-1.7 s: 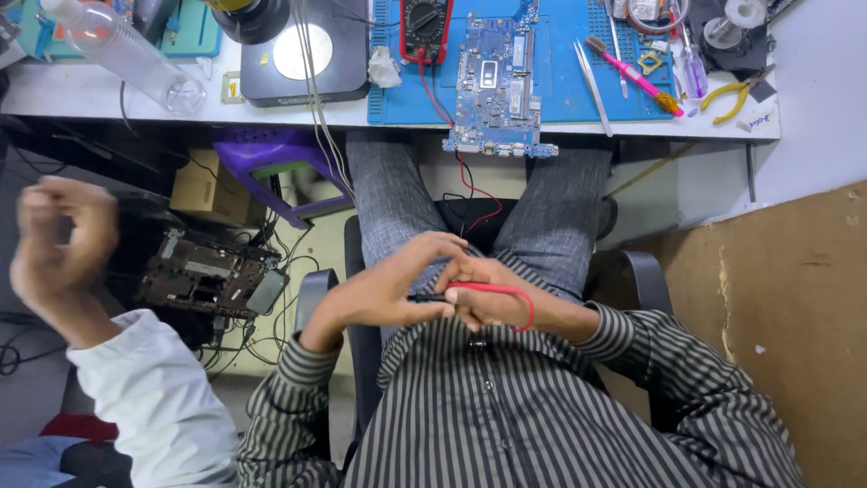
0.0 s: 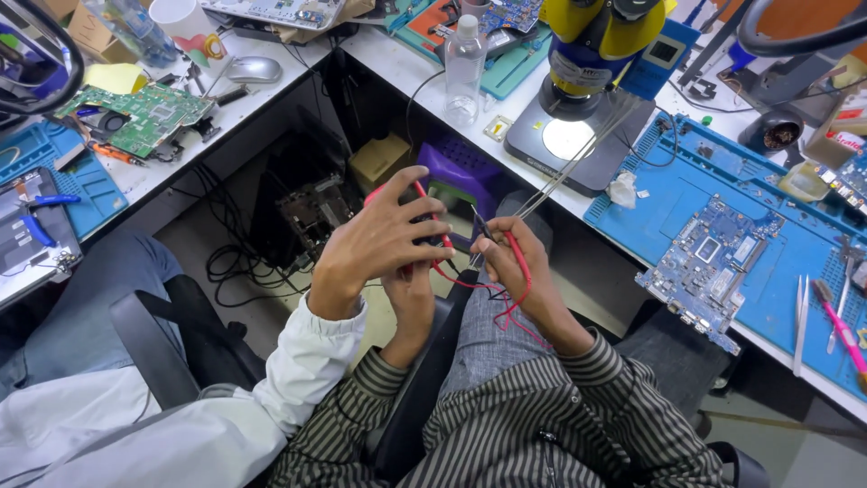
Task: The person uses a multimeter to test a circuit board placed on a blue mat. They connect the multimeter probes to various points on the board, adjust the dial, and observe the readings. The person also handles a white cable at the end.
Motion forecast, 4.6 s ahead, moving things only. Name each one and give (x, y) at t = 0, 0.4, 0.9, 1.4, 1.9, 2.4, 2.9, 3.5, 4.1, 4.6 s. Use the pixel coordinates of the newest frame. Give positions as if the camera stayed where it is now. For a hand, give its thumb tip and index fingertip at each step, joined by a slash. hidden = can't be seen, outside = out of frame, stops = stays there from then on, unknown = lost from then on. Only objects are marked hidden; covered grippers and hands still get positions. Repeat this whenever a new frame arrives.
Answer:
red multimeter: (406, 217) (267, 206) hidden hidden hidden hidden hidden hidden hidden hidden
red and black multimeter probes with leads: (499, 244) (467, 233) (423, 235) (357, 264) (297, 293) hidden hidden hidden hidden hidden
white cable: (555, 180) (555, 180) (555, 180) (555, 180) (555, 180) (523, 197) (603, 232) (520, 215) (510, 259) (573, 366)
left hand: (427, 244)/(422, 231) (354, 247)/(326, 236) (399, 281)/(339, 254) (364, 285)/(376, 266) (302, 297)/(321, 289) (272, 284)/(255, 294) (494, 300)/(493, 266) (370, 256)/(378, 264) (457, 234)/(469, 239) (547, 265)/(555, 249)
right hand: (482, 242)/(482, 231) (461, 245)/(453, 214) (412, 233)/(403, 199) (361, 258)/(337, 215) (356, 310)/(342, 287) (456, 250)/(457, 243) (493, 256)/(491, 252) (644, 150)/(659, 149) (549, 243)/(548, 242) (527, 284)/(537, 275)

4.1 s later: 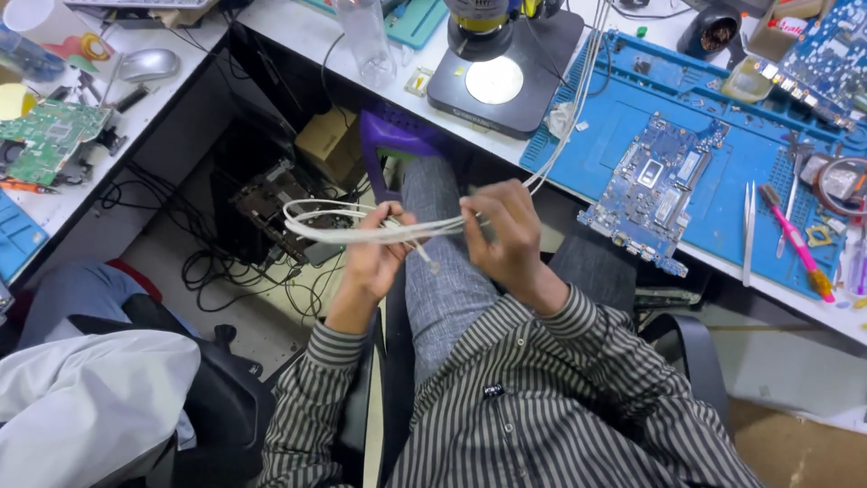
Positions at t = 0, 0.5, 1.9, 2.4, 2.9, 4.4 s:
white cable: (413, 230) (487, 330) (500, 300) (511, 301) (534, 324) (525, 310)
left hand: (384, 206)/(398, 209) (467, 226)/(480, 206) (417, 316)/(403, 310) (429, 292)/(416, 289) (488, 287)/(482, 282) (449, 215)/(453, 228)
right hand: (463, 203)/(461, 202) (458, 246)/(466, 236) (502, 257)/(498, 256) (511, 259)/(497, 256) (476, 221)/(461, 215) (511, 229)/(501, 252)

